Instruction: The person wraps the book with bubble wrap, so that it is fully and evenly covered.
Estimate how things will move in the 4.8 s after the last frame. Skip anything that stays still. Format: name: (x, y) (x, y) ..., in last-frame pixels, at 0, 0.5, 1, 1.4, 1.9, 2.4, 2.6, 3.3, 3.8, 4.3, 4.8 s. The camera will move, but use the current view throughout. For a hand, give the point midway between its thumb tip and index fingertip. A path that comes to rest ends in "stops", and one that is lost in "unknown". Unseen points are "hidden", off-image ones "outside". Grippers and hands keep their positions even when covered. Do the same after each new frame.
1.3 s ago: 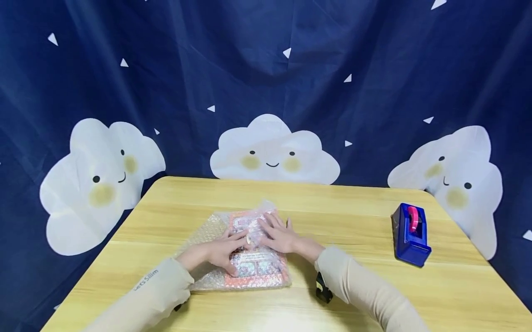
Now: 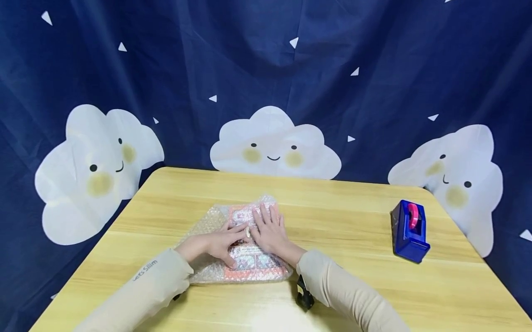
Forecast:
clear bubble wrap sheet: (241, 244) (241, 245) (239, 245) (236, 244) (234, 244) (233, 244) (235, 243) (246, 242) (252, 243) stops
left hand: (241, 256) (241, 256) (242, 250) (230, 244) (198, 242) (188, 229) (191, 229) (219, 226) (235, 228) (253, 233) (258, 238)

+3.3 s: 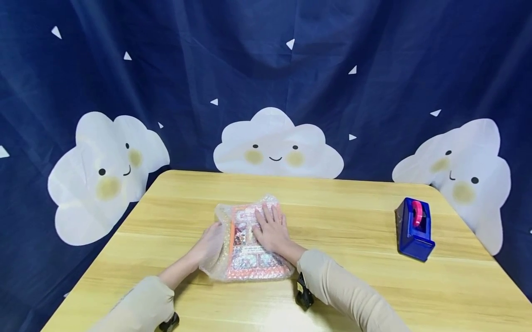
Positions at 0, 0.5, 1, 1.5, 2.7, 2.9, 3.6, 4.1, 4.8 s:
clear bubble wrap sheet: (248, 242) (254, 242) (257, 242) (257, 242) (259, 241) (258, 242) hidden hidden hidden
left hand: (221, 225) (237, 227) (254, 233) (260, 237) (269, 234) (270, 236) unknown
right hand: (253, 217) (253, 218) (257, 211) (260, 208) (269, 203) (271, 202) (290, 208) (306, 221) (348, 246)

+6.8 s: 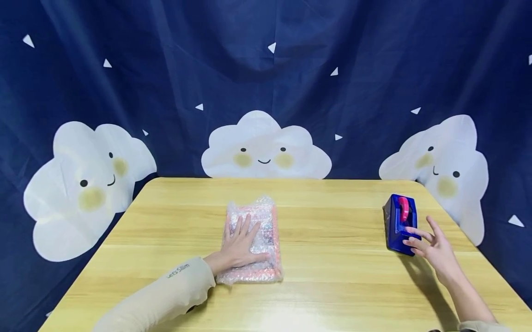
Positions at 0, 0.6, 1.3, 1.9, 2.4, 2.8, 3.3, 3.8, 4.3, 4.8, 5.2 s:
right hand: (421, 227) (419, 223) (419, 228) (425, 230) (417, 233) (409, 231) stops

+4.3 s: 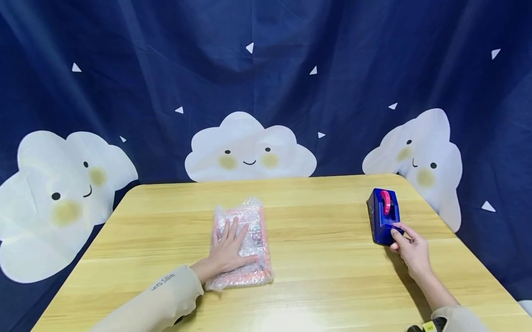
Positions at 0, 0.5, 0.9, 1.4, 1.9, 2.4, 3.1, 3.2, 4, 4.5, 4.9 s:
strip of clear tape: (391, 227) (392, 226) (392, 225) (392, 226) (392, 227) (392, 227) (368, 222) (356, 220) (290, 225) (263, 230) (259, 231)
right hand: (393, 227) (392, 228) (392, 227) (392, 228) (391, 228) (392, 229) (366, 222) (355, 221) (288, 227) (260, 230) (256, 230)

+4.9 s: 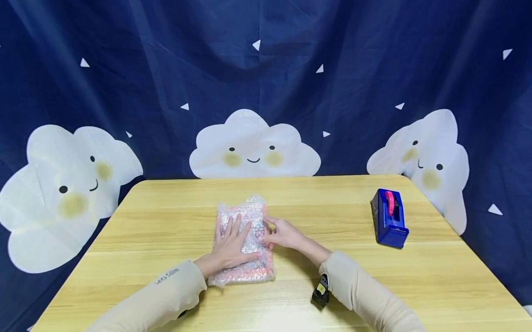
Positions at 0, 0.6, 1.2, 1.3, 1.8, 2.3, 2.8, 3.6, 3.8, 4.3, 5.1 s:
right hand: (259, 228) (252, 232) (247, 234) (247, 234) (250, 233) (257, 235) (257, 237) (255, 231) stops

